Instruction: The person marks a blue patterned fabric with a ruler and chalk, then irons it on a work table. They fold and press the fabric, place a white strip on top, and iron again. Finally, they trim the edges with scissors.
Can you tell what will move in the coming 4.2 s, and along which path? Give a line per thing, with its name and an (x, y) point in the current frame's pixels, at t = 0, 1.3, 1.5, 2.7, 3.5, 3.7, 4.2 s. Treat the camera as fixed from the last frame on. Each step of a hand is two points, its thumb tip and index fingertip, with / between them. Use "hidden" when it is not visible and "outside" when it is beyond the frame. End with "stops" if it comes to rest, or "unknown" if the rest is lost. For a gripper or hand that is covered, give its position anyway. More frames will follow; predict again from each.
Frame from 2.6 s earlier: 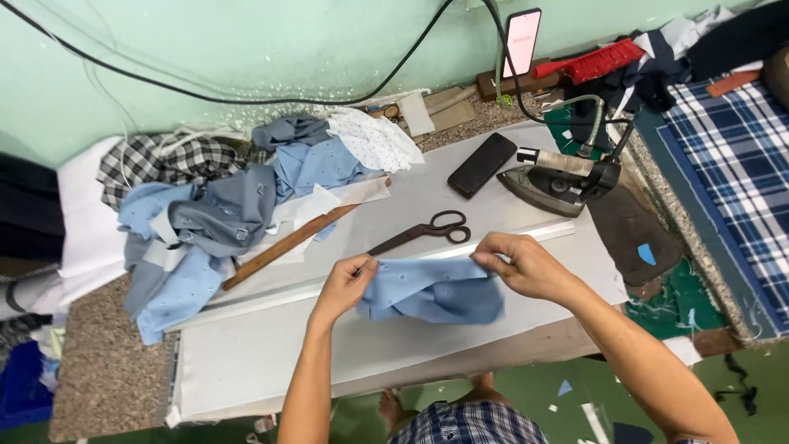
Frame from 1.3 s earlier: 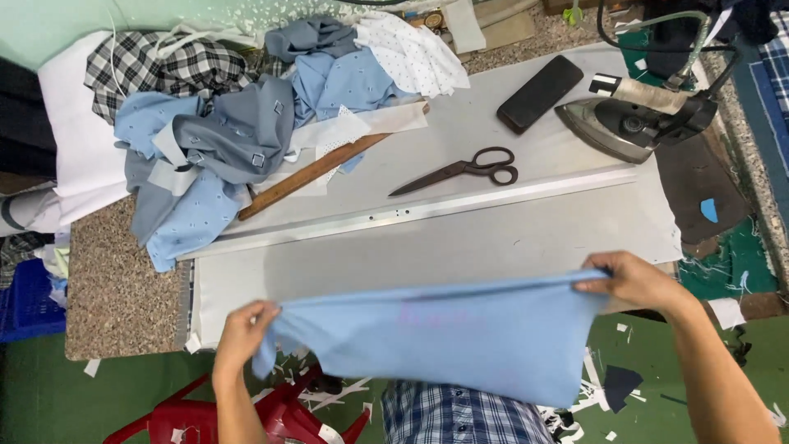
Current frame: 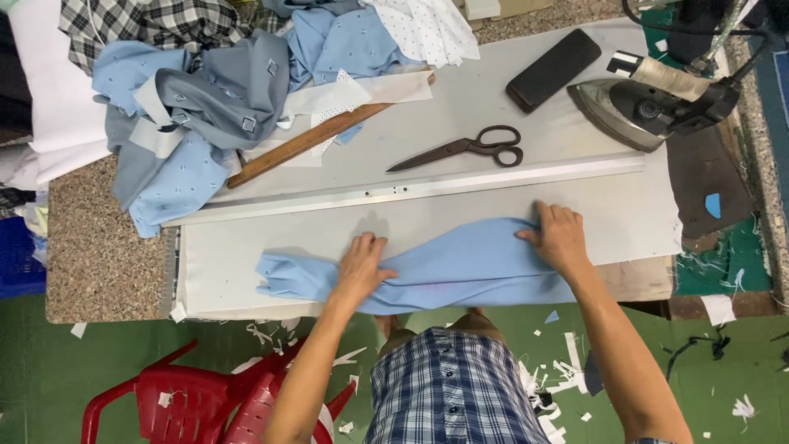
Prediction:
light blue fabric panel: (432, 271) (445, 228) (450, 320) (447, 258) (432, 268) (416, 266) (420, 266)
left hand: (397, 277)/(385, 243) (267, 286)/(270, 281) (233, 366)/(237, 358) (337, 302)/(305, 281) (328, 290)/(304, 269) (312, 281)/(288, 263) (333, 290)/(316, 265)
right hand: (520, 234)/(538, 202) (637, 227)/(627, 221) (638, 312)/(630, 311) (557, 293)/(578, 262) (544, 288)/(562, 258) (524, 282)/(540, 253) (522, 286)/(533, 255)

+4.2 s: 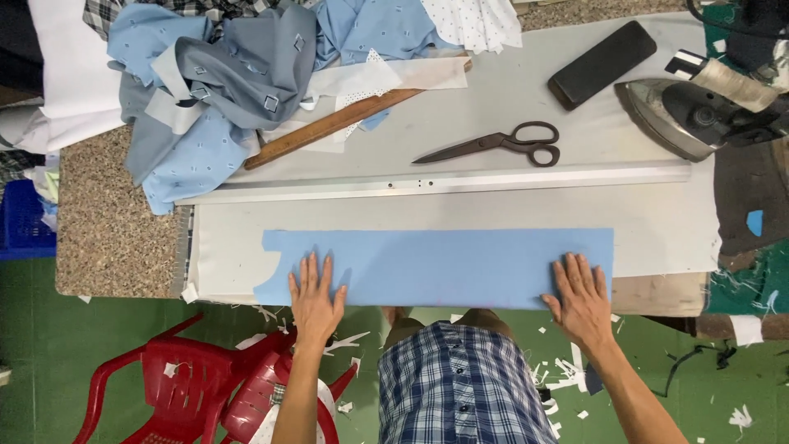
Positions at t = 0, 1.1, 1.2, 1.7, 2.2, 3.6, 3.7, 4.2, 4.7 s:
long white interfacing strip: (376, 76) (364, 85) (358, 84) (507, 178) (497, 238) (410, 269) (404, 270) (443, 247) (426, 238)
left hand: (345, 284)/(329, 257) (378, 214)/(353, 191) (378, 214)/(352, 190) (368, 215)/(350, 193) (609, 294)/(622, 282) (431, 307)/(400, 243) (462, 313)/(438, 247) (274, 249)/(272, 254) (465, 288)/(462, 252)
right hand: (541, 292)/(555, 261) (451, 86)/(466, 86) (459, 79)/(467, 82) (737, 222)/(757, 222) (661, 300)/(740, 263) (542, 281)/(533, 277) (557, 319)/(525, 284) (605, 269)/(603, 266) (520, 274)/(535, 245)

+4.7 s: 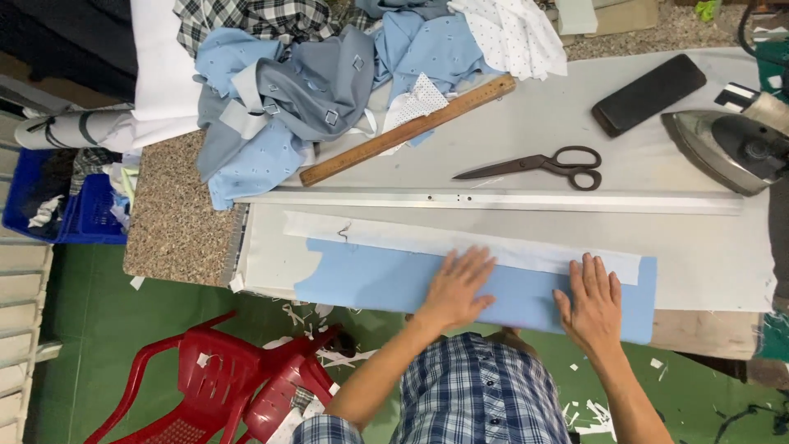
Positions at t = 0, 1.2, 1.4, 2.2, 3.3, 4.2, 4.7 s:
long white interfacing strip: (462, 245) (458, 241) (458, 241) (458, 241) (479, 247) (470, 246) (465, 254)
steam iron: (737, 146) (737, 146) (737, 146) (742, 137) (737, 127) stops
left hand: (498, 297)/(497, 262) (251, 254)/(247, 257) (290, 246)/(267, 235) (529, 307)/(549, 270) (565, 277)/(543, 251) (323, 213)/(305, 216) (307, 235)/(301, 244)
right hand: (555, 291)/(572, 264) (557, 288)/(571, 264) (554, 286)/(569, 262) (779, 135)/(786, 113) (651, 327)/(640, 284) (588, 295)/(596, 262) (583, 297)/(593, 263)

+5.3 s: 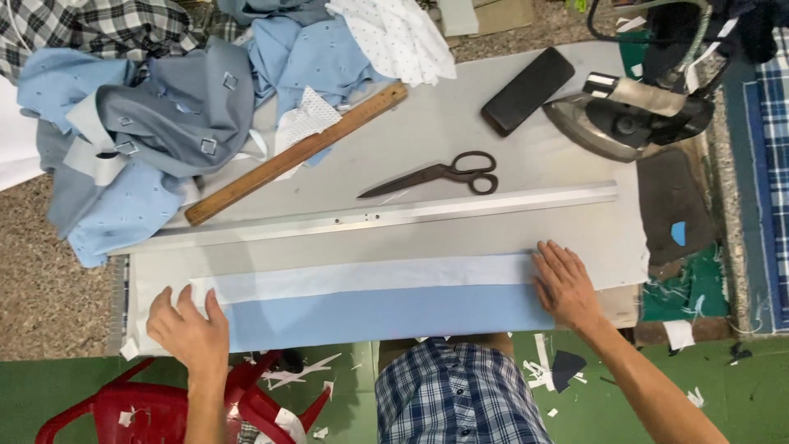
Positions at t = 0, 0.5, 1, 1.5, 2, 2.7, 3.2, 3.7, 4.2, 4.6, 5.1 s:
long white interfacing strip: (370, 276) (395, 271) (395, 271) (395, 271) (387, 266) (378, 268) (372, 270) (381, 268) (371, 271) (364, 274) (364, 274)
steam iron: (619, 120) (608, 113) (669, 179) (598, 215) (595, 211) (598, 218) (603, 260) (593, 224) (596, 227) (619, 259) (609, 266)
left hand: (205, 286)/(185, 287) (497, 284)/(478, 263) (499, 343)/(486, 317) (542, 294)/(524, 265) (537, 289)/(513, 256) (535, 288)/(513, 256) (535, 291)/(513, 261) (567, 271)/(546, 238) (544, 296)/(528, 261) (544, 289)/(526, 257) (546, 289)/(527, 255)
right hand: (533, 279)/(533, 253) (626, 107)/(638, 68) (684, 163)/(703, 147) (607, 225)/(625, 193) (640, 255)/(642, 216) (603, 213)/(602, 186) (608, 263)/(610, 236) (594, 215)/(606, 194) (599, 218)/(610, 198) (626, 262)/(631, 232) (617, 274)/(620, 244)

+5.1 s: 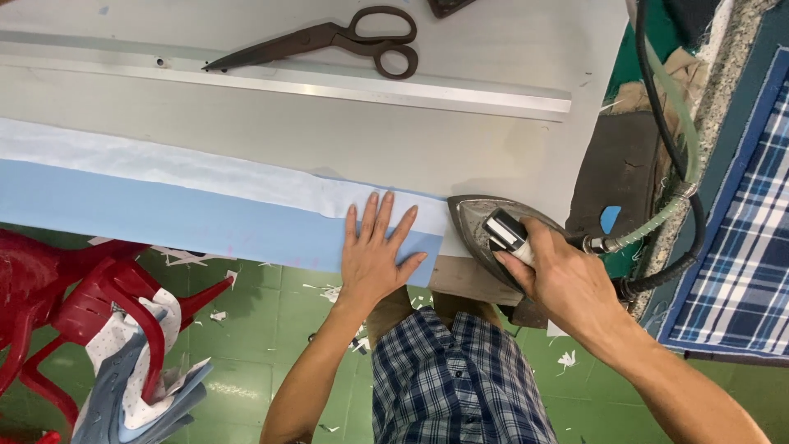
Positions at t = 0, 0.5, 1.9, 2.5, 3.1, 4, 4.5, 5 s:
steam iron: (512, 243) (494, 243) (395, 211) (401, 208) (351, 199) (298, 197) (310, 192) (297, 190)
left hand: (428, 251)/(417, 206) (427, 250)/(417, 205) (279, 216)/(241, 180) (218, 212)/(191, 171) (218, 206)/(186, 167) outside (127, 189)/(93, 147) (118, 186)/(89, 144)
right hand: (504, 259)/(524, 224) (472, 257)/(497, 227) (362, 232)/(377, 194) (364, 235)/(372, 190) (303, 225)/(325, 189) (338, 227)/(283, 220) (284, 227)/(277, 175) (248, 216)/(273, 175)

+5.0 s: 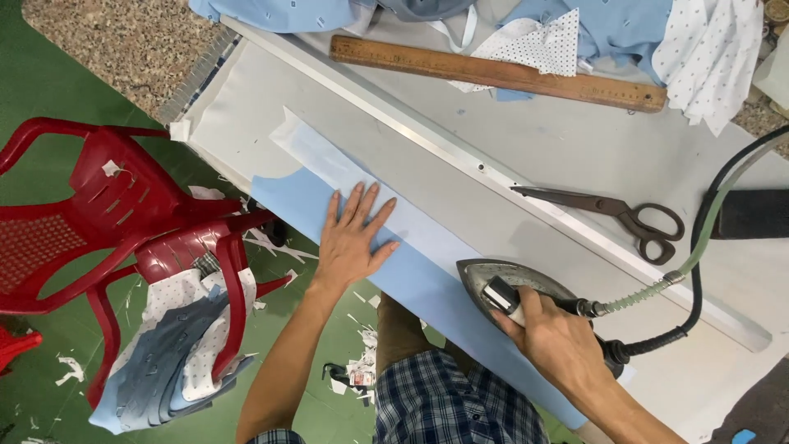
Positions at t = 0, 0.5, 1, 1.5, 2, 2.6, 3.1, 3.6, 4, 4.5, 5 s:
long white interfacing strip: (444, 250) (444, 250) (444, 250) (444, 250) (431, 235) (441, 238) stops
steam iron: (524, 305) (485, 267) (485, 267) (475, 261) (484, 272) (484, 272) (484, 272) (486, 271) (482, 268) (464, 258) (417, 217)
left hand: (399, 240)/(394, 199) (328, 176)/(312, 140) (354, 206)/(351, 167) (345, 193)/(337, 155) (353, 209)/(343, 169) (352, 205)/(341, 166) (353, 199)/(343, 162) (328, 188)/(308, 152) (354, 208)/(347, 167) (353, 200)/(347, 160) (279, 146)/(262, 112)
right hand: (497, 318)/(524, 292) (450, 278)/(476, 252) (454, 279)/(473, 246) (453, 278)/(469, 226) (398, 175)/(390, 171) (377, 170)/(380, 176) (489, 190)/(483, 179) (528, 329)/(504, 311) (485, 318)/(492, 272) (425, 267)/(453, 236) (374, 220)/(404, 194)

